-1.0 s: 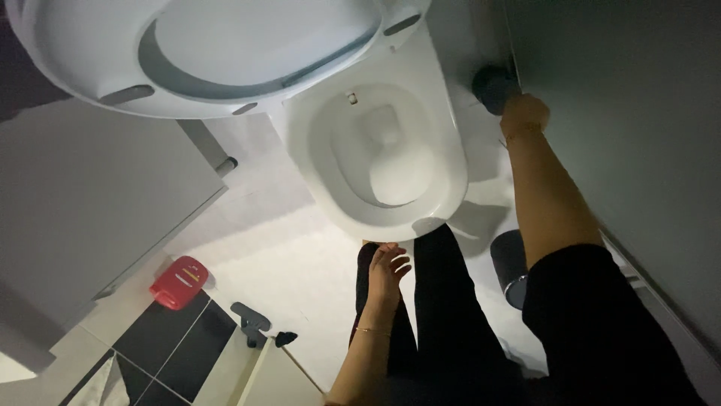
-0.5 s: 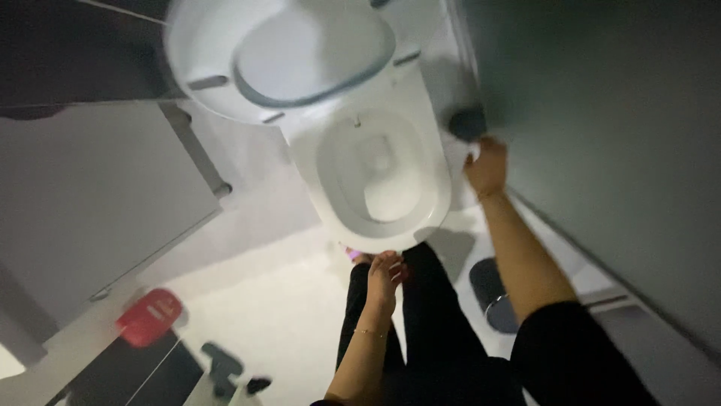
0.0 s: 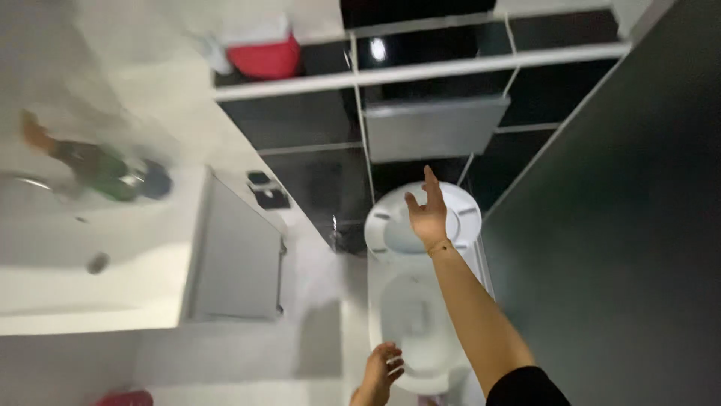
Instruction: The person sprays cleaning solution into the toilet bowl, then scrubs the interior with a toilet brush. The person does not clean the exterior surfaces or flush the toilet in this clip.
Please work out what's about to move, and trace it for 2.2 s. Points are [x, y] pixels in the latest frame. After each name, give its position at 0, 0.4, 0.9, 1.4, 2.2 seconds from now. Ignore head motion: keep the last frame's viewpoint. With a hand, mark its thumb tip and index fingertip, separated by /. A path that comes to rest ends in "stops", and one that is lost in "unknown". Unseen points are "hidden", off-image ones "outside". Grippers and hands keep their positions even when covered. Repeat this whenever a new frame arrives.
left hand: [384, 347]/[393, 348] [332, 339]/[342, 332] [297, 354]/[303, 345] [270, 360]/[279, 349] [316, 305]/[318, 300]
right hand: [407, 198]/[423, 171] [344, 155]/[382, 114] [330, 153]/[377, 121] [341, 147]/[363, 113] [436, 381]/[433, 366]

